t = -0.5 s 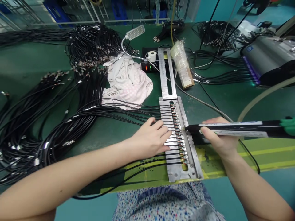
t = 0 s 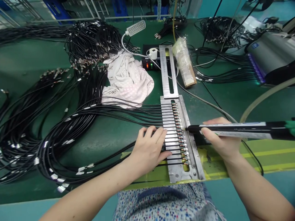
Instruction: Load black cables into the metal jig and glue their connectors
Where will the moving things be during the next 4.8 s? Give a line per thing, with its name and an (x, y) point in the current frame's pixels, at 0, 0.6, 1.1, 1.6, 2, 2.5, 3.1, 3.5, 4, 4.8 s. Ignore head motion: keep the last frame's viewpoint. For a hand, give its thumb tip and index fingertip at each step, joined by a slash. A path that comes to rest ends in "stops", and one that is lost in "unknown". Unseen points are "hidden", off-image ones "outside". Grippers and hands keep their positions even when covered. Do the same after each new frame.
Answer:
black glue dispenser syringe with white label: (241, 130) (239, 131) (240, 131) (243, 134) (238, 134) (237, 134) (238, 134) (239, 137) (237, 136) (236, 137)
right hand: (201, 126)/(204, 127) (202, 128)/(205, 129) (203, 127)/(205, 127) (205, 130)/(207, 131) (202, 129)/(204, 131) (202, 131)/(204, 131) (205, 130)/(207, 129) (204, 133)/(206, 132) (202, 133)/(204, 132) (202, 134)/(205, 132)

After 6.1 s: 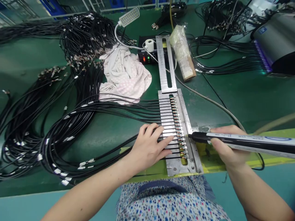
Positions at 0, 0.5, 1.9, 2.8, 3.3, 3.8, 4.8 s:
black glue dispenser syringe with white label: (247, 142) (243, 141) (246, 144) (243, 146) (243, 147) (246, 147) (256, 158)
left hand: (170, 149)/(172, 137) (170, 149)/(172, 137) (170, 150)/(172, 139) (171, 154)/(171, 141) (172, 153)/(171, 141) (171, 153)/(172, 141) (173, 156)/(175, 143)
right hand: (208, 136)/(210, 132) (205, 135)/(208, 132) (217, 137)/(217, 131) (207, 140)/(208, 136) (208, 141)/(209, 136) (209, 140)/(211, 136) (212, 146)/(215, 145)

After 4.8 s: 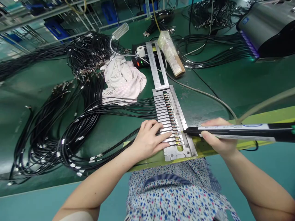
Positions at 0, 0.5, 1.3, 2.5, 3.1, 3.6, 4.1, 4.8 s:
left hand: (169, 144)/(170, 133) (169, 143)/(171, 133) (168, 143)/(170, 133) (170, 148)/(171, 138) (170, 148)/(171, 138) (170, 147)/(171, 138) (170, 155)/(173, 139) (168, 162)/(172, 141)
right hand: (200, 129)/(202, 127) (198, 129)/(200, 127) (200, 130)/(201, 127) (200, 133)/(201, 129) (202, 133)/(201, 129) (202, 132)/(202, 128) (205, 136)/(204, 130) (201, 135)/(202, 131)

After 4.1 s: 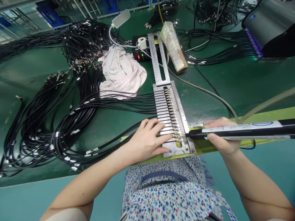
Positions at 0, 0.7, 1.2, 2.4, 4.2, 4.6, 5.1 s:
left hand: (169, 151)/(172, 135) (167, 158)/(171, 137) (171, 157)/(170, 139) (171, 154)/(171, 143) stops

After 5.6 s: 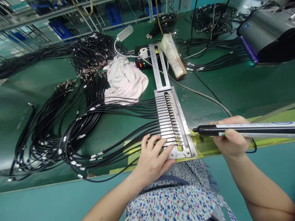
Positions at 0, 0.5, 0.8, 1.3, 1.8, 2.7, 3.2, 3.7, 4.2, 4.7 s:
black glue dispenser syringe with white label: (243, 133) (252, 129) (251, 130) (253, 130) (255, 131) (256, 134) (256, 135) (256, 136) (254, 136) (249, 133)
left hand: (172, 158)/(173, 147) (167, 137)/(164, 139) (166, 137)/(165, 141) (166, 133)/(165, 136) (170, 133)/(168, 135) (171, 133)/(165, 134) (174, 129)/(170, 130) (174, 129)/(169, 132) (173, 128)/(168, 133) (174, 128)/(170, 130)

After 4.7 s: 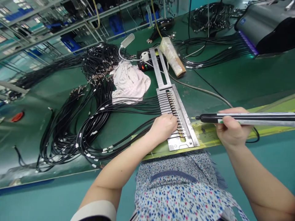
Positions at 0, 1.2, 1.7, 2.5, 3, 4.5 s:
black glue dispenser syringe with white label: (247, 119) (198, 88) (194, 79) (183, 72) (180, 76) (180, 73)
left hand: (176, 122)/(172, 124) (155, 94)/(155, 96) (183, 47)/(170, 45) (179, 51)/(168, 43) (178, 55)/(168, 45) (163, 124)/(161, 125)
right hand: (222, 116)/(222, 113) (194, 80)/(187, 81) (189, 71)/(182, 72) (220, 99)/(207, 94) (173, 74)/(184, 76) (187, 126)/(186, 117)

